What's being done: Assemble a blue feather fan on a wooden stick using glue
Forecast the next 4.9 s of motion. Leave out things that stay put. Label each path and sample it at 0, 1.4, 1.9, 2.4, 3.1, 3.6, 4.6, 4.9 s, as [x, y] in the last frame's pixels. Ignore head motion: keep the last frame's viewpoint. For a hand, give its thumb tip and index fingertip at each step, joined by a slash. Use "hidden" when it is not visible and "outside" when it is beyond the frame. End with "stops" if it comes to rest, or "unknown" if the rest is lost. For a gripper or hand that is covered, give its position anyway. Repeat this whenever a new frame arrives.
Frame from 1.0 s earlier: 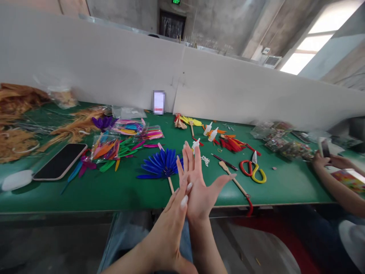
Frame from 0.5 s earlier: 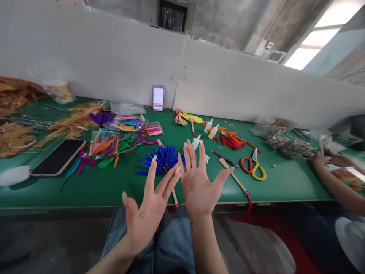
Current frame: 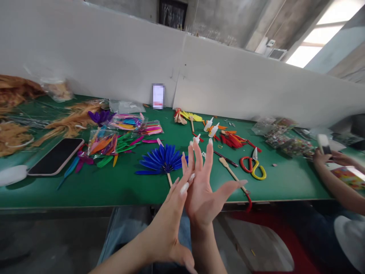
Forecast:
left hand: outside/[185, 188] [252, 211]/[266, 203] unknown
right hand: [245, 182]/[210, 143] [236, 215]/[242, 189] [170, 212]/[159, 202] [215, 205]/[205, 209] [181, 200]/[177, 198] [195, 182]/[191, 181] [222, 161]/[217, 165] [189, 166]/[185, 176]

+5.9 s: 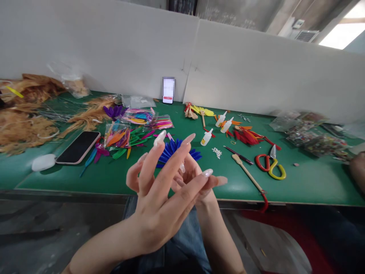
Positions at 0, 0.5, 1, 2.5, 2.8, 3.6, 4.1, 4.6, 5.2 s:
clear bag of mostly orange and pink feathers: [117, 135] [117, 135] [117, 135] [117, 135] [117, 135] [118, 137] [142, 136] [178, 137] [175, 136]
left hand: [193, 186]/[206, 176] [182, 180]/[200, 171] [186, 177]/[199, 168] [125, 173]/[128, 169] [107, 162]/[105, 172] [114, 132]/[108, 138] [125, 130]/[122, 134] [153, 116]/[157, 102] [161, 121]/[173, 115]
right hand: [196, 167]/[180, 168] [208, 176]/[193, 166] [204, 171]/[193, 165] [212, 162]/[208, 167] [204, 159]/[204, 164] [196, 158]/[191, 170] [156, 154]/[158, 134] [176, 146]/[176, 135] [205, 134]/[189, 133]

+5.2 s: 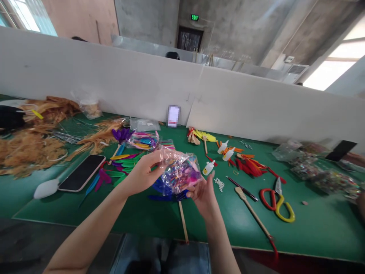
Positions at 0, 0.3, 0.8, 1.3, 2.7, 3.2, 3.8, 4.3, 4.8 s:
clear bag of mostly orange and pink feathers: [180, 173] [182, 173] [177, 182] [172, 180] [166, 158] [177, 163] [174, 169] stops
left hand: [168, 163]/[180, 157] [164, 161]/[176, 151] [170, 161]/[175, 159] [174, 155]/[177, 152] [174, 144]/[168, 154] [166, 142]/[163, 146] [168, 144]/[171, 146] [171, 144]/[167, 155] unknown
right hand: [209, 174]/[193, 169] [198, 177]/[202, 167] [200, 182]/[193, 172] [192, 182]/[187, 174] [165, 183]/[178, 151] [185, 173]/[178, 168] [188, 175]/[177, 172] [177, 172]/[175, 172] [176, 171]/[178, 168]

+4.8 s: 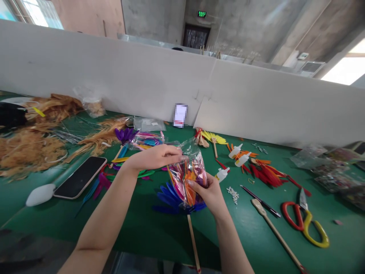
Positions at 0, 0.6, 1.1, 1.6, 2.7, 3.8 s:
clear bag of mostly orange and pink feathers: [186, 177] [187, 175] [189, 175] [187, 175] [186, 182] [165, 151]
right hand: [187, 182]/[188, 177] [184, 185]/[185, 175] [190, 177]/[188, 181] [189, 177]/[188, 182] [185, 178]/[185, 180] [180, 186]/[204, 147]

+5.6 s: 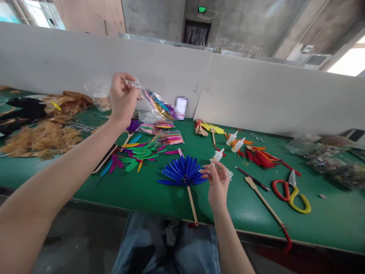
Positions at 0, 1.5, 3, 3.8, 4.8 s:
clear bag of mixed blue, yellow and pink feathers: [154, 105] [187, 172] [189, 183] [190, 184] [189, 189]
left hand: [144, 89]/[143, 80] [177, 158]/[173, 167] [176, 174]/[176, 170] [177, 183]/[176, 187] [177, 171]/[174, 177]
right hand: [213, 164]/[210, 162] [201, 194]/[197, 185] [208, 190]/[220, 172] [209, 189]/[217, 175] [208, 190]/[213, 176]

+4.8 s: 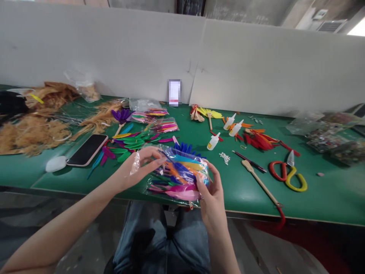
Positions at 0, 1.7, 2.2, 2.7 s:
clear bag of mixed blue, yellow and pink feathers: [178, 177] [152, 136] [132, 137] [139, 134]
single blue feather: [180, 166] [67, 113] [78, 160] [169, 168]
left hand: [164, 160]/[163, 166] outside/[27, 106] [53, 125]/[72, 133] [176, 167]/[180, 161]
right hand: [199, 176]/[206, 162] [160, 131]/[163, 132] [145, 126]/[151, 118] [164, 184]/[176, 192]

